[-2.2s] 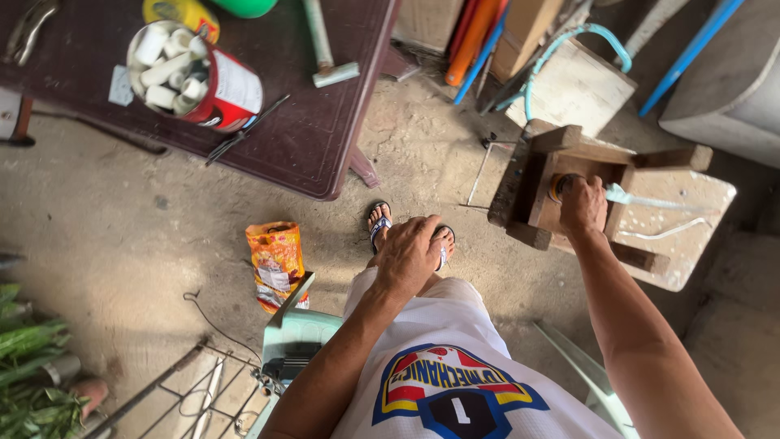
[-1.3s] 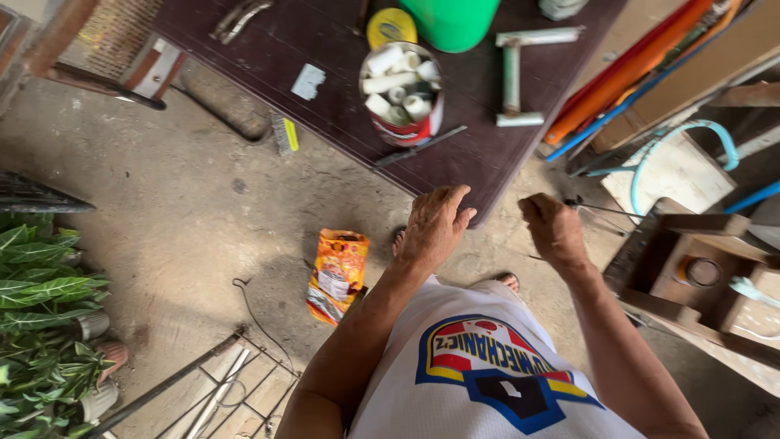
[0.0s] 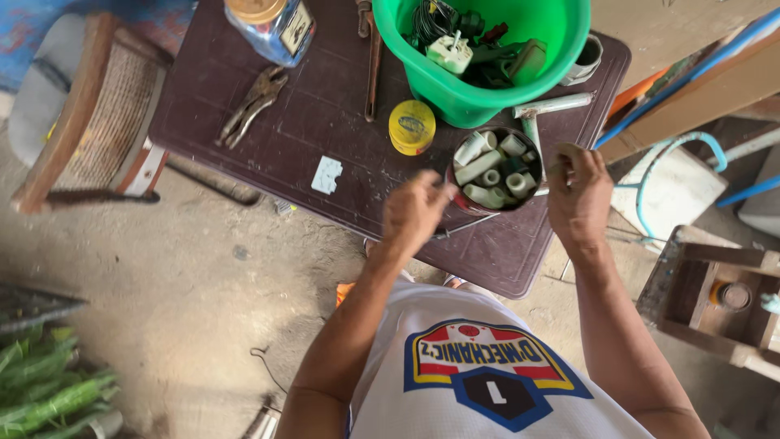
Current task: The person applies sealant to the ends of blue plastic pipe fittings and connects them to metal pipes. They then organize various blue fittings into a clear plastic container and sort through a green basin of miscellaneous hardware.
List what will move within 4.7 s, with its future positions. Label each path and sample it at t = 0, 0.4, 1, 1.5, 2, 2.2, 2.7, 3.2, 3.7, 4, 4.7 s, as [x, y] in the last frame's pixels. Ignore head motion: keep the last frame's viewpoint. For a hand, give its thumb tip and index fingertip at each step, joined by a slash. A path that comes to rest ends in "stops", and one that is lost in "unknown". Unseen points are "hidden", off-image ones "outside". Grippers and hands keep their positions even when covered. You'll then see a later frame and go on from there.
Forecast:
small yellow tub: [412, 126] [457, 149] [432, 169] [431, 151] stops
green plastic basin: [483, 43] [483, 43] [483, 43] [561, 94] [582, 112] [582, 105] stops
coiled black cable with plugs: [433, 22] [433, 22] [433, 22] [433, 22] [433, 22] [561, 83] [571, 48] outside outside outside [383, 83]
white plastic timer mechanism: [450, 52] [450, 52] [450, 52] [450, 52] [450, 52] [547, 147] [600, 122] [598, 107] [596, 88] [594, 77] [398, 148]
gray metal nozzle tool: hidden hidden hidden hidden hidden hidden hidden hidden [556, 92] [628, 48] [409, 73]
left hand: [453, 193]/[435, 181] [459, 187]/[447, 117] [439, 194]/[439, 134] [459, 134]/[437, 105] [551, 140]/[563, 105] [525, 144]/[538, 125] [554, 101]/[553, 59] [554, 34]/outside [521, 2]/outside outside [376, 74]/[384, 83]
right hand: [559, 161]/[556, 151] [546, 158]/[549, 147] [517, 124]/[544, 83] [541, 149]/[538, 126] [579, 160]/[609, 95] [551, 159]/[572, 99] [585, 96]/[599, 87] [568, 123]/[563, 106] [567, 109]/[571, 91] [598, 83]/[614, 67] [383, 102]/[384, 118]

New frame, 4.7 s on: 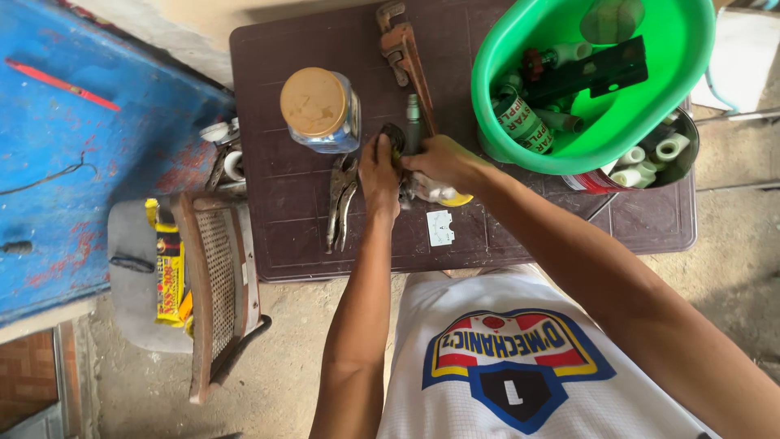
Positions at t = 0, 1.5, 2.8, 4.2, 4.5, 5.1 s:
green plastic basin: [592, 71] [592, 71] [592, 71] [592, 71] [592, 71] [600, 53]
coiled black cable with plugs: [391, 144] [400, 163] stops
white plastic timer mechanism: [428, 185] [434, 142] stops
gray metal nozzle tool: [413, 124] [409, 155] stops
pipe nipple with red-lettered label: [522, 123] [522, 123] [438, 105] [415, 111] stops
left hand: [379, 138]/[388, 139] [583, 66]/[581, 40] [426, 106]/[422, 92] [464, 139]/[455, 131] [483, 127]/[474, 116] [537, 123]/[526, 103]
right hand: [401, 161]/[408, 172] [605, 72]/[597, 63] [590, 74]/[590, 59] [606, 41]/[601, 20] [557, 73]/[555, 52] [532, 73]/[554, 51]

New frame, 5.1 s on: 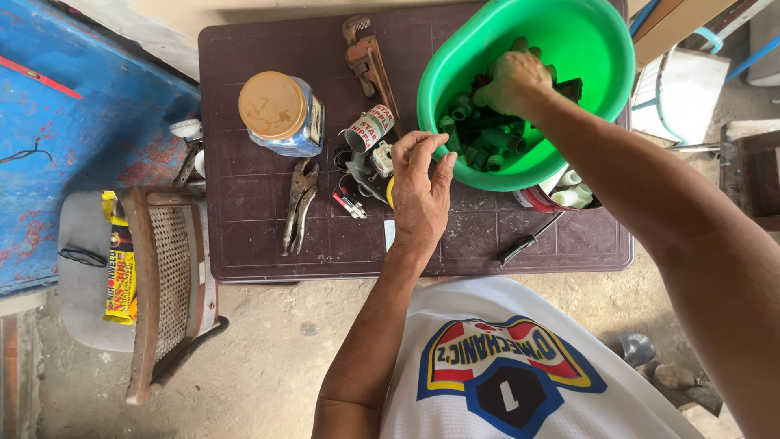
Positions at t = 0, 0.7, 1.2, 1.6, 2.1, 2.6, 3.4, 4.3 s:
green plastic basin: [525, 88] [508, 94] stops
white valve with red handwheel: [486, 88] [539, 67] [360, 242] [334, 217] [346, 208] [473, 101] [466, 86] [466, 86]
small metal faucet valve: hidden hidden hidden hidden hidden [545, 38] [470, 115] [453, 151]
left hand: [454, 154]/[445, 134] [489, 175]/[442, 132] [358, 229]/[368, 223] [323, 213]/[335, 210] [338, 197]/[342, 181] [488, 100]/[452, 62] [469, 134]/[462, 100] [458, 174]/[455, 138]
right hand: [478, 99]/[500, 79] [604, 73]/[586, 52] [370, 252]/[372, 231] [498, 102]/[500, 91] [483, 88]/[488, 86] [588, 22]/[552, 47] [490, 130]/[488, 110] [509, 166]/[498, 171]

